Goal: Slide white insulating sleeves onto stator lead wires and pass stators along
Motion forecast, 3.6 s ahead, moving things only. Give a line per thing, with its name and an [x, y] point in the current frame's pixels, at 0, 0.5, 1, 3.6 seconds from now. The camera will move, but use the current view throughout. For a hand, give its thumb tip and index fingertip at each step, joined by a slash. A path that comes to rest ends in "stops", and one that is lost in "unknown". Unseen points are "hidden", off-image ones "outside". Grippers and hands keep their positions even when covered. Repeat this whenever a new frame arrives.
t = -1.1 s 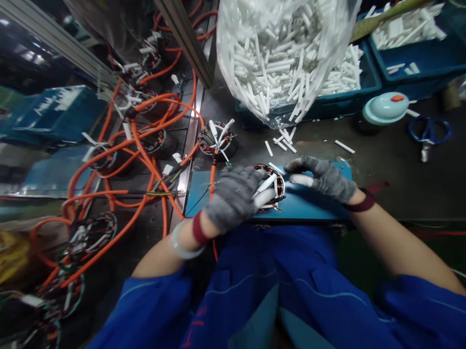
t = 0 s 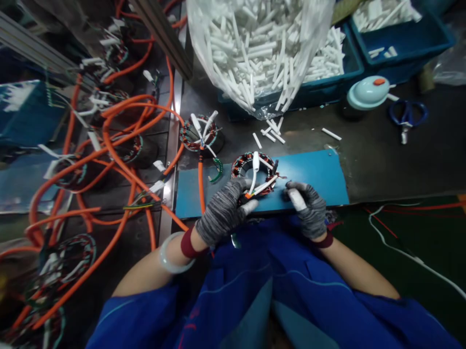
stator with orange cable and white sleeves: [254, 175] [257, 177] [266, 181] hidden
left hand: [254, 200]/[252, 181] [253, 199]/[258, 185] [269, 204]/[270, 186] [271, 187]/[265, 167]
right hand: [289, 189]/[287, 185] [261, 193]/[260, 193] [291, 198]/[305, 218] unknown

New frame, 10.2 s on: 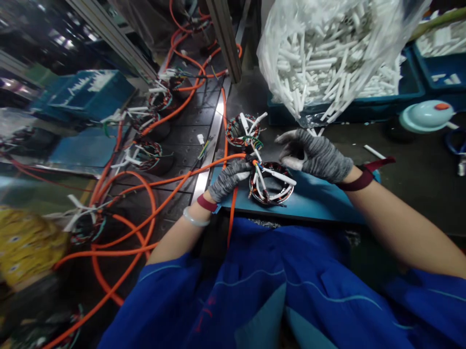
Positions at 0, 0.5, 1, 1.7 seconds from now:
stator with orange cable and white sleeves: [271, 184] [271, 185] [272, 184] [295, 193]
left hand: [249, 176]/[254, 166] [241, 166]/[247, 163] [228, 181]/[234, 155] [280, 207]/[289, 177]
right hand: [282, 160]/[276, 143] [283, 155]/[276, 138] [301, 169]/[299, 166] [317, 176]/[335, 139]

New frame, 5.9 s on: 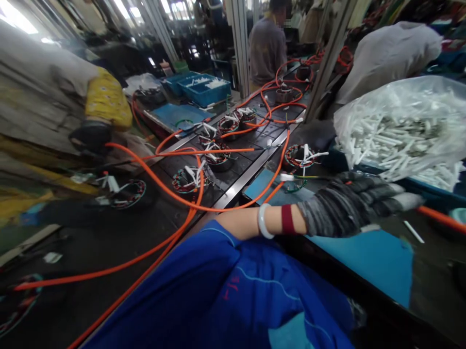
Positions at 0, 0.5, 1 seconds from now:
stator with orange cable and white sleeves: [191, 181] [193, 184] [185, 191]
left hand: [383, 229]/[395, 214] [209, 195]/[192, 178] [195, 198]/[186, 191]

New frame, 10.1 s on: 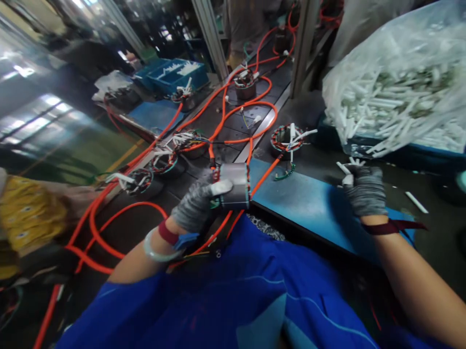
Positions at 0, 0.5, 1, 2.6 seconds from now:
stator with orange cable and white sleeves: [232, 186] [324, 186] [307, 187] [308, 189]
left hand: [235, 183]/[242, 177] [287, 188]/[310, 158] [307, 209]/[313, 185] [304, 209]/[312, 205]
right hand: [345, 178]/[343, 169] [358, 209]/[358, 199] [359, 223]/[358, 217] [325, 229]/[318, 219]

